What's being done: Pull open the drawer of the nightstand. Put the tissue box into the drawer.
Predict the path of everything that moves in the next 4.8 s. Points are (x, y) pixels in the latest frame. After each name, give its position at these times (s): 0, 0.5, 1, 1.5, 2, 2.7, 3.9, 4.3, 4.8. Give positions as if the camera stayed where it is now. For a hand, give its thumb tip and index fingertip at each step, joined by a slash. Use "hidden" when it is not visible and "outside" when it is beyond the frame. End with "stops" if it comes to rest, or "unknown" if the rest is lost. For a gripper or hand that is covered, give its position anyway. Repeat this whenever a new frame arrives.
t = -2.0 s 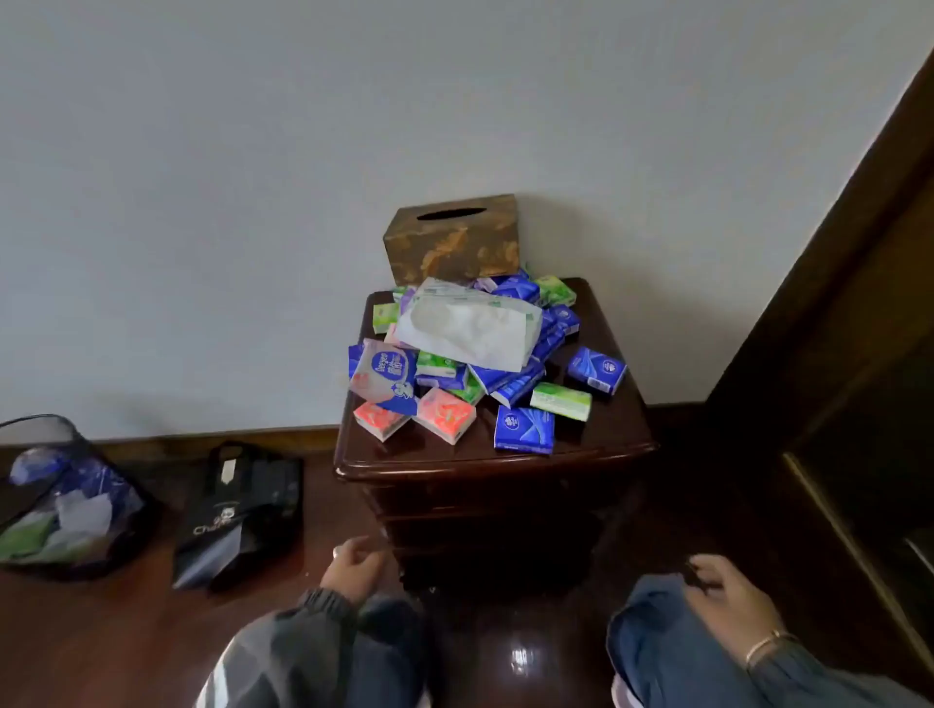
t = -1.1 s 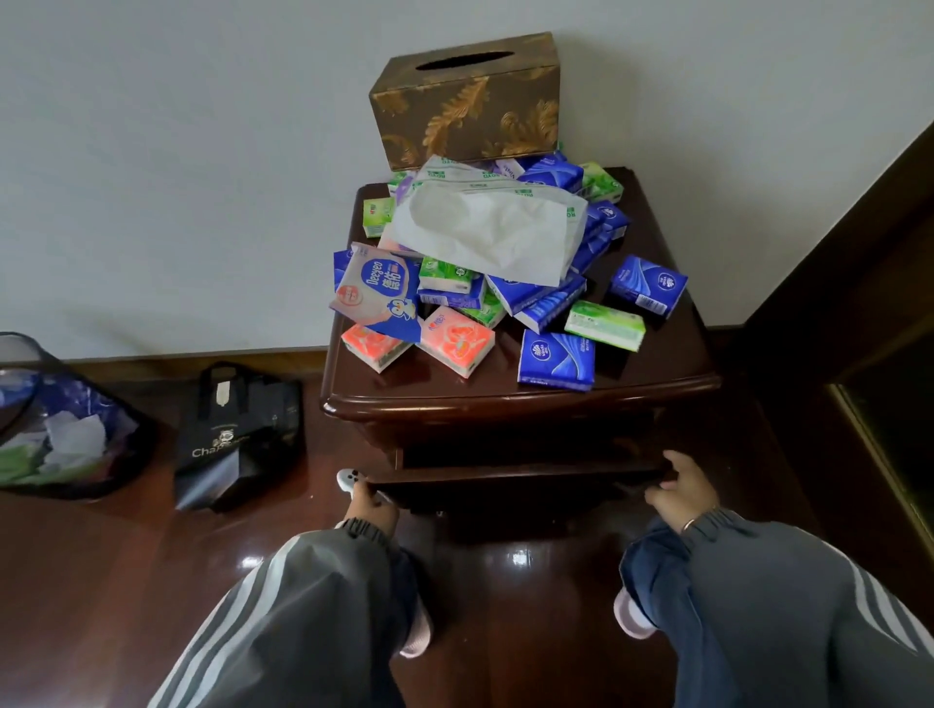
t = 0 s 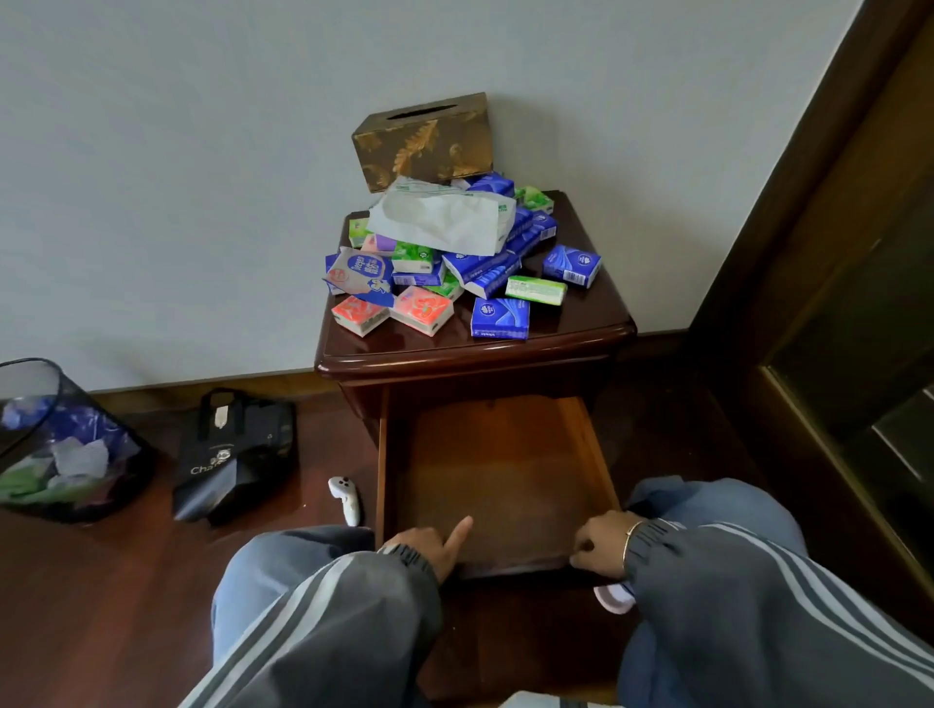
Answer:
large white and green soft tissue pack: (444, 216) (444, 216) (444, 216) (444, 216) (444, 216) (400, 271) (523, 199) (501, 194) (525, 232)
bunch of blue pocket tissue packs: (501, 318) (501, 318) (501, 318) (503, 322) (506, 329) (498, 338) (493, 322) (490, 327) (482, 323)
left hand: (466, 523)/(433, 558) (478, 533)/(455, 538) (444, 363)/(436, 351) (507, 351)/(497, 311) (503, 346)/(490, 317) (494, 357)/(487, 318) (494, 340)/(492, 291) (486, 348)/(479, 305) (490, 340)/(474, 300)
right hand: (567, 557)/(578, 557) (575, 550)/(578, 556) (554, 375)/(547, 362) (540, 312)/(538, 281) (551, 322)/(539, 303) (436, 259)/(462, 260) (562, 230)/(571, 209) (541, 211)/(545, 205) (564, 249)/(563, 240)

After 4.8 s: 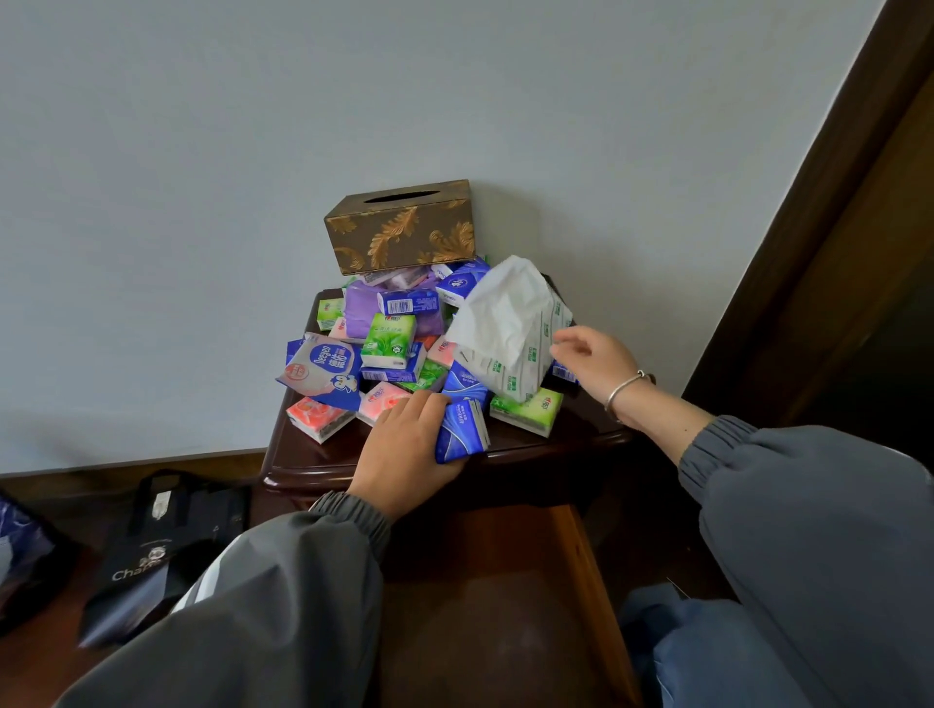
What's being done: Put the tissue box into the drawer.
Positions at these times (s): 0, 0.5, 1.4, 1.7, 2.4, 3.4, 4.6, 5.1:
large white and green soft tissue pack: (511, 328) (525, 352) (521, 374) stops
bunch of blue pocket tissue packs: (461, 428) (455, 425) (371, 419) (367, 414) (365, 415) (352, 414) (356, 416) (361, 418)
bunch of blue pocket tissue packs: (466, 384) (466, 384) (447, 384) (435, 369) (421, 336) (388, 307) (372, 318) (360, 298)
left hand: (471, 452)/(452, 403) (469, 446)/(445, 403) (406, 433)/(367, 402) (407, 420)/(371, 397) (401, 417)/(367, 399) (393, 428)/(362, 400) (400, 430)/(364, 401) (404, 432)/(369, 400)
right hand: (553, 345)/(552, 334) (544, 374)/(550, 336) (449, 418)/(453, 343) (440, 401)/(447, 318) (423, 370)/(438, 296) (381, 301)/(411, 285) (369, 330)/(401, 276) (354, 309)/(392, 261)

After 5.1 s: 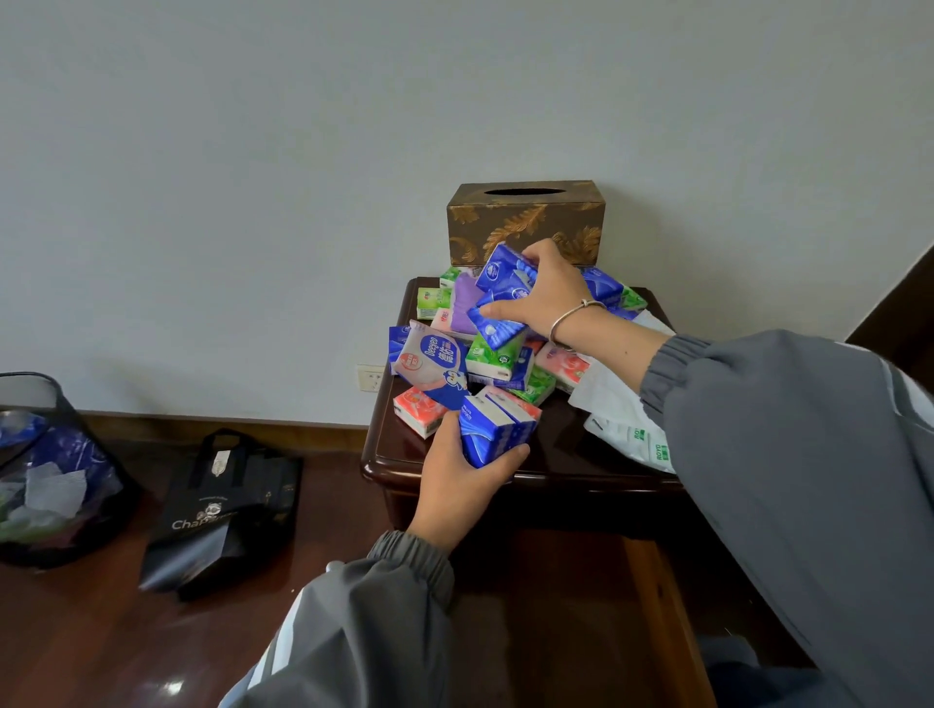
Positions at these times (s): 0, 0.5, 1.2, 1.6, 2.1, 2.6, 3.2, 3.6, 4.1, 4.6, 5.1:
bunch of blue pocket tissue packs: (495, 425) (519, 509) (487, 667) (480, 692) outside outside outside outside stops
bunch of blue pocket tissue packs: (504, 296) (751, 438) (637, 654) (622, 650) (624, 656) (618, 657) (621, 667) (553, 671) outside (489, 705) outside
left hand: (527, 444)/(494, 404) (555, 534)/(519, 480) (512, 697)/(465, 665) (506, 705)/(456, 617) (484, 679)/(451, 663) outside/(460, 707) outside (429, 613)/(425, 584) (403, 644)/(408, 637) stops
right hand: (478, 305)/(519, 259) (742, 418)/(719, 392) (621, 631)/(637, 622) (607, 623)/(630, 624) (609, 627)/(633, 633) (605, 629)/(622, 632) (607, 634)/(622, 641) (536, 658)/(547, 655) outside/(488, 664) (482, 700)/(459, 655) outside/(518, 670)

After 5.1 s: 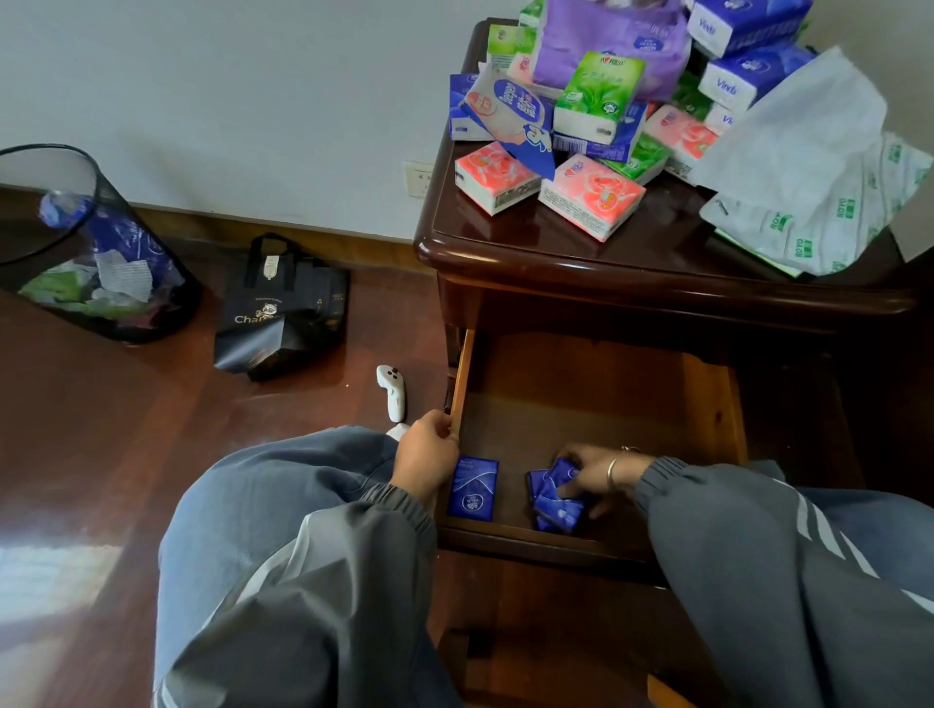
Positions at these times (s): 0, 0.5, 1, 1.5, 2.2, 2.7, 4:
bunch of blue pocket tissue packs: (555, 496) (522, 489) stops
green pocket tissue pack: (598, 96) (598, 96) (598, 96) (598, 96) (598, 96) (630, 93) (631, 217)
pink pocket tissue pack: (591, 196) (591, 196) (591, 196) (591, 196) (591, 196) (591, 196) (627, 257)
left hand: (453, 426)/(456, 420) (452, 427)/(455, 420) (453, 428)/(455, 421) (452, 355)/(459, 346) (631, 75)/(594, 45) (647, 127)/(601, 55) (641, 258)/(621, 197)
right hand: (558, 495)/(555, 464) (516, 481)/(519, 454) (509, 494)/(517, 444) (733, 327)/(718, 290) (733, 230)/(757, 188) (741, 232)/(760, 191) (750, 229)/(764, 192)

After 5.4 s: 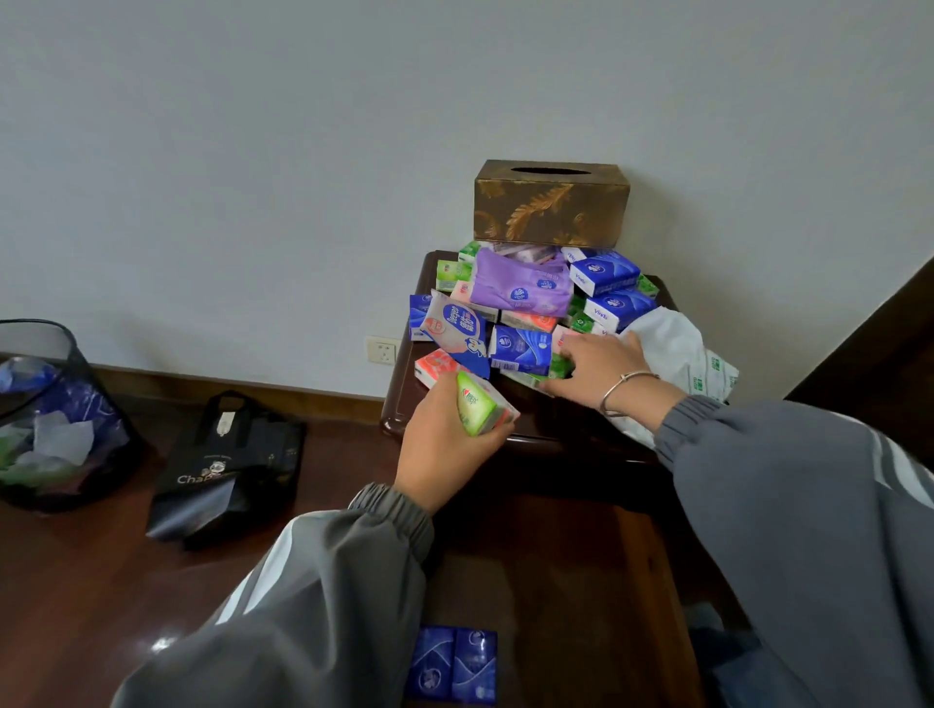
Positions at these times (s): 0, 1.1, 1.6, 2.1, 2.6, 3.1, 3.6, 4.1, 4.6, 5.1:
green pocket tissue pack: (477, 403) (490, 405) (492, 403) (462, 437) (429, 554) (431, 552) (439, 556) (456, 563) (494, 595) (525, 614)
pink pocket tissue pack: (501, 410) (510, 421) (514, 418) (496, 452) (460, 570) (461, 570) (469, 577) (483, 587) (529, 604) (580, 636)
green pocket tissue pack: (546, 372) (552, 323) (569, 256) (687, 367) (544, 597) (524, 671) (519, 667) (514, 671) (530, 682) (530, 682)
pink pocket tissue pack: (566, 342) hidden (625, 226) (721, 397) (577, 612) (560, 674) (565, 668) (553, 676) (570, 687) (570, 687)
blue pocket tissue pack: (521, 349) (514, 327) (549, 357) stops
left hand: (516, 419)/(480, 389) (524, 426)/(489, 391) (526, 423)/(484, 393) (514, 439)/(479, 413) (468, 548)/(445, 546) (471, 547)/(450, 544) (478, 554)/(454, 552) (495, 566)/(469, 558) (516, 564)/(538, 584) (553, 608)/(498, 590)
right hand: (537, 381)/(569, 367) (532, 358)/(562, 307) (560, 290)/(600, 235) (650, 399)/(664, 354) (529, 625)/(555, 597) (555, 706)/(556, 655) (550, 654)/(542, 607) (534, 674)/(524, 624) (519, 610)/(519, 570) (583, 636)/(578, 616)

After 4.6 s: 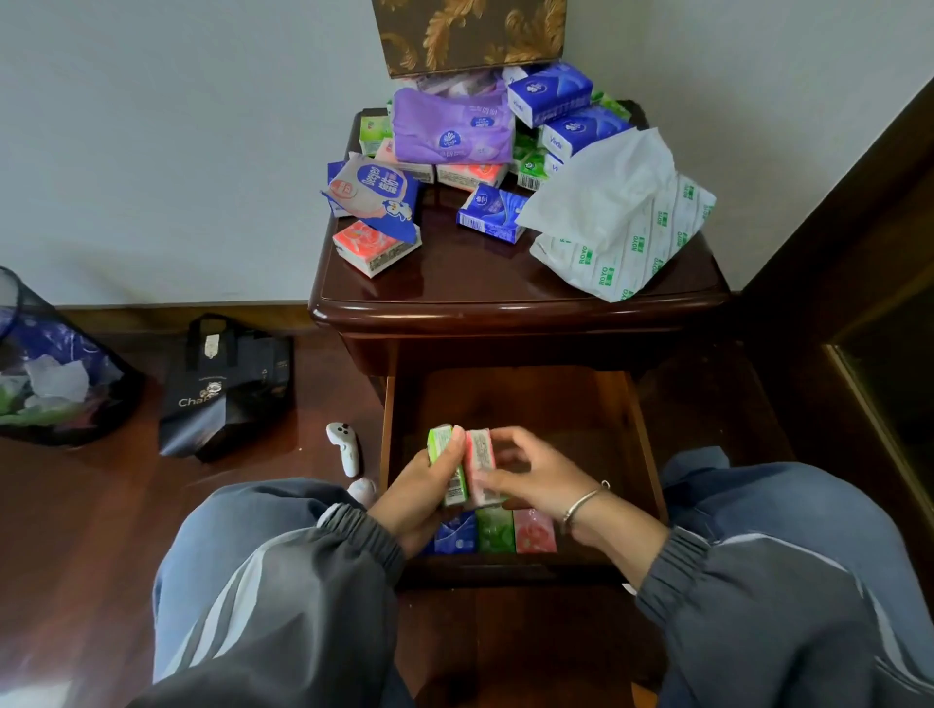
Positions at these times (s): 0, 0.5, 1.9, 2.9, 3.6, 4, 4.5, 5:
green pocket tissue pack: (447, 461) (495, 476) (500, 521) (495, 510) stops
pink pocket tissue pack: (482, 466) (548, 489) (537, 520) (536, 507) stops
pink and blue wet wipes pack: (372, 196) (372, 196) (372, 196) (380, 194) (297, 170) (267, 260) (271, 283) (396, 272)
pink pocket tissue pack: (375, 245) (375, 245) (375, 245) (375, 245) (375, 245) (375, 245) (389, 248) (477, 241)
left hand: (467, 431)/(498, 448) (522, 468)/(472, 459) (501, 489)/(498, 457) (369, 157)/(352, 190) (295, 168)/(288, 183) (254, 254)/(253, 265) (257, 275)/(250, 282) (384, 261)/(356, 259)
right hand: (470, 472)/(476, 437) (553, 488)/(550, 472) (534, 500)/(537, 448) (582, 262)/(607, 223) (584, 260)/(611, 215) (522, 213)/(533, 152) (377, 269)/(394, 222) (465, 258)/(499, 229)

